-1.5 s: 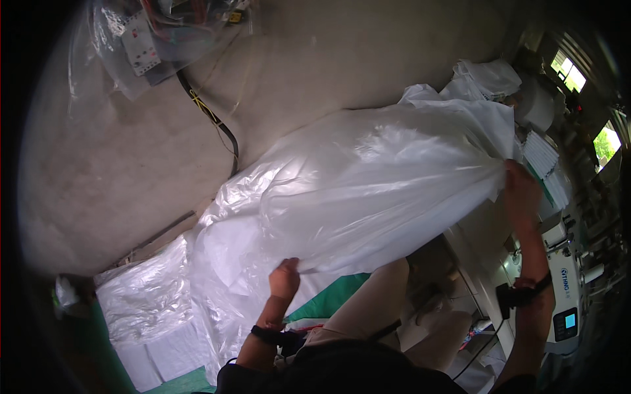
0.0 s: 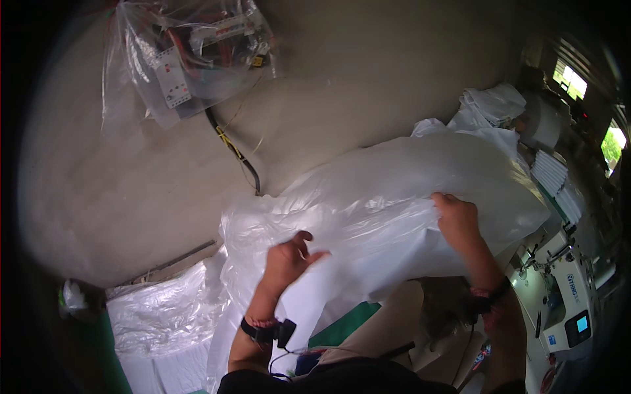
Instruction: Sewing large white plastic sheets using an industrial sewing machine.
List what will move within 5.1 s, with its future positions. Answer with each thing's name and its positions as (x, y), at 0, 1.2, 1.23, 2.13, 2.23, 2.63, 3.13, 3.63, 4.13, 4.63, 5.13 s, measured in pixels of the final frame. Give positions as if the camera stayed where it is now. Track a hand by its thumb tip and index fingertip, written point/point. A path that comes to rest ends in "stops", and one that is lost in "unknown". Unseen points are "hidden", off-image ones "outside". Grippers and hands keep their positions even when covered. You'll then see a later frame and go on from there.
large white plastic sheet with translucent liner: (375, 222) (392, 221) (391, 222) (390, 225) (388, 225) (382, 224) (389, 219) (407, 216) (409, 220) (413, 221) (421, 225)
left hand: (323, 255)/(308, 243) (351, 279)/(339, 257) (344, 285)/(335, 260) (299, 277)/(287, 264) (271, 253)/(254, 235) (314, 298)/(307, 303) (258, 209)/(254, 196) (271, 191)/(274, 184) (310, 224)/(294, 201) (268, 220)/(271, 216) (355, 318)/(351, 309)
right hand: (442, 211)/(438, 204) (433, 202)/(430, 200) (435, 200)/(432, 199) (473, 196)/(467, 188) (480, 195)/(473, 185) (485, 191)/(476, 178) (552, 211)/(546, 186) (551, 220)/(547, 200) (547, 204)/(544, 191) (546, 222)/(542, 198) (545, 200)/(539, 182)

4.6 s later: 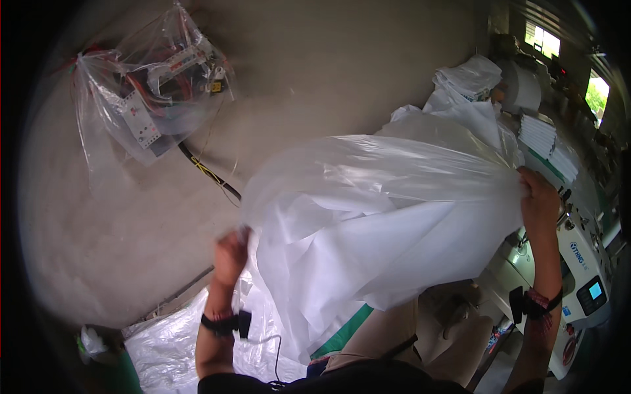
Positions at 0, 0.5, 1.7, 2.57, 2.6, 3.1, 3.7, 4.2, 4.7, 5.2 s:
large white plastic sheet with translucent liner: (380, 222) (399, 221) (368, 235) (340, 224) (338, 228) (332, 239) (401, 134) (424, 236) (445, 224) (434, 237)
left hand: (246, 241)/(248, 237) (357, 321)/(352, 313) (310, 329)/(307, 319) (74, 258)/(65, 245) (76, 247)/(67, 234) (144, 187)/(143, 178) (453, 271)/(466, 271) (443, 334)/(448, 330) (438, 269)/(435, 268) (419, 310)/(427, 302)
right hand: (534, 194)/(524, 169) (527, 172)/(515, 153) (522, 123)/(510, 106) (409, 230)/(413, 215) (392, 252)/(394, 238) (404, 275)/(414, 250) (397, 339)/(391, 327) (451, 291)/(466, 273) (452, 296)/(456, 281) (455, 291)/(454, 293)

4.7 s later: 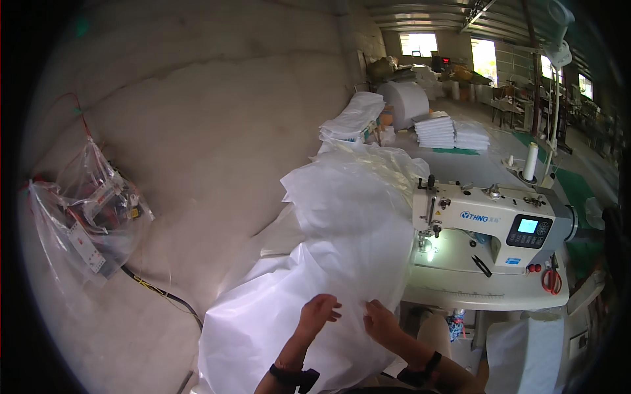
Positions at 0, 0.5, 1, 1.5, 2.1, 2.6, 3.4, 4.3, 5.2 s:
large white plastic sheet with translucent liner: (325, 266) (321, 280) (300, 290) (306, 270) (302, 269) (302, 258) (319, 272) (353, 263) (320, 293)
left hand: (336, 302)/(338, 302) (349, 340)/(355, 331) (367, 363)/(370, 357) (288, 274)/(292, 277) (296, 269)/(300, 266) (291, 264)/(302, 253) (277, 258)/(280, 261) (312, 275)/(314, 274) (285, 291)/(290, 284)
right hand: (366, 317)/(362, 304) (350, 313)/(355, 314) (325, 293)/(332, 287) (310, 293)/(310, 289) (296, 300)/(295, 297) (315, 283)/(307, 266) (364, 245)/(369, 226) (410, 279)/(407, 270) (368, 262)/(374, 262)

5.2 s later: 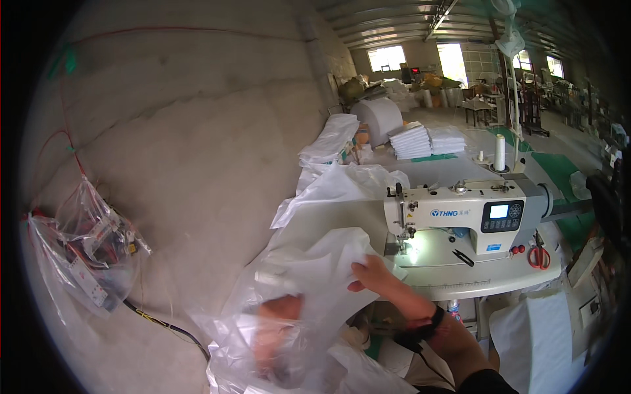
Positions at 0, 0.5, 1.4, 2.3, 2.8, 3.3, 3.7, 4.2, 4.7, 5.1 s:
large white plastic sheet with translucent liner: (311, 300) (308, 322) (346, 327) (321, 323) (338, 328) (338, 335) (332, 334) (339, 322) (350, 324) (341, 322)
left hand: (279, 303)/(283, 296) (160, 242)/(158, 240) (263, 282)/(262, 279) (187, 258)/(186, 256) (282, 259)/(280, 260) (305, 265)/(302, 264) (305, 266)/(303, 265) (303, 247)/(302, 247) (319, 260)/(315, 259) (315, 257)/(314, 247)
right hand: (349, 267)/(356, 267) (514, 328)/(510, 325) (444, 347)/(444, 338) (450, 318)/(447, 312) (466, 360)/(469, 361) (372, 316)/(374, 327) (342, 314)/(343, 323) (387, 326)/(392, 325) (381, 309)/(383, 304) (375, 291)/(385, 269)

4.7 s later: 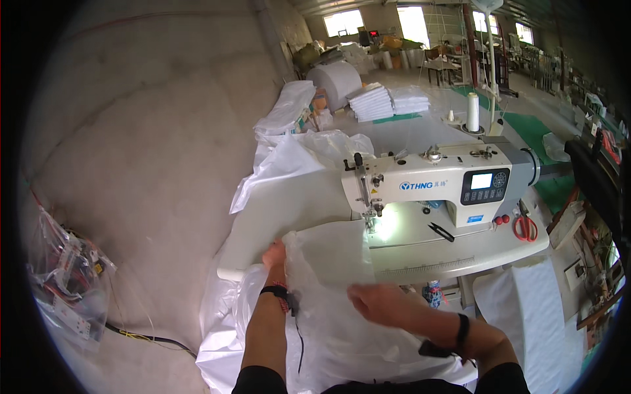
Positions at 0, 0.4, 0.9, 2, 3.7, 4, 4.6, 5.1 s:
large white plastic sheet with translucent liner: (325, 310) (314, 314) (310, 313) (330, 313) (341, 319) (345, 319) (315, 303) (316, 314)
left hand: (281, 246)/(277, 244) (276, 245)/(273, 234) (319, 248)/(304, 235) (332, 226)/(334, 226) (359, 237)/(354, 234) (356, 233)/(352, 235) (369, 257)/(362, 239) (357, 260)/(353, 245)
right hand: (353, 304)/(355, 297) (345, 278)/(353, 252) (315, 322)/(327, 288) (364, 266)/(361, 273) (382, 256)/(375, 264) (374, 258)/(382, 249) (364, 326)/(361, 315) (345, 269)/(347, 255)

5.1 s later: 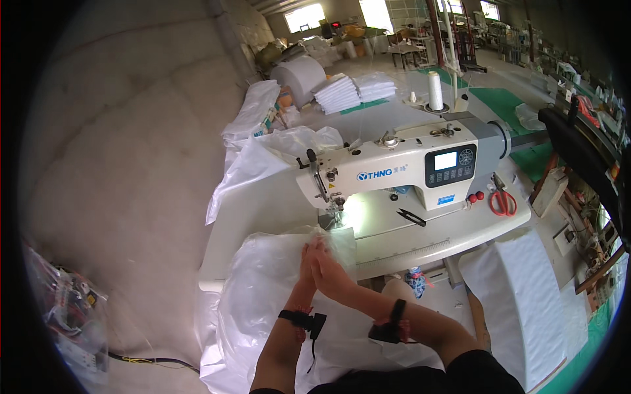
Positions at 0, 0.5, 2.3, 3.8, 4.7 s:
large white plastic sheet with translucent liner: (296, 315) (312, 324) (319, 315) (323, 313) (324, 318)
left hand: (330, 255)/(324, 241) (322, 236)/(318, 227) (336, 227)/(332, 234) (329, 243)/(338, 231) (332, 229)/(329, 225)
right hand: (315, 267)/(315, 253) (328, 277)/(337, 256) (345, 248)/(346, 232) (347, 249)/(350, 236) (351, 260)/(348, 252)

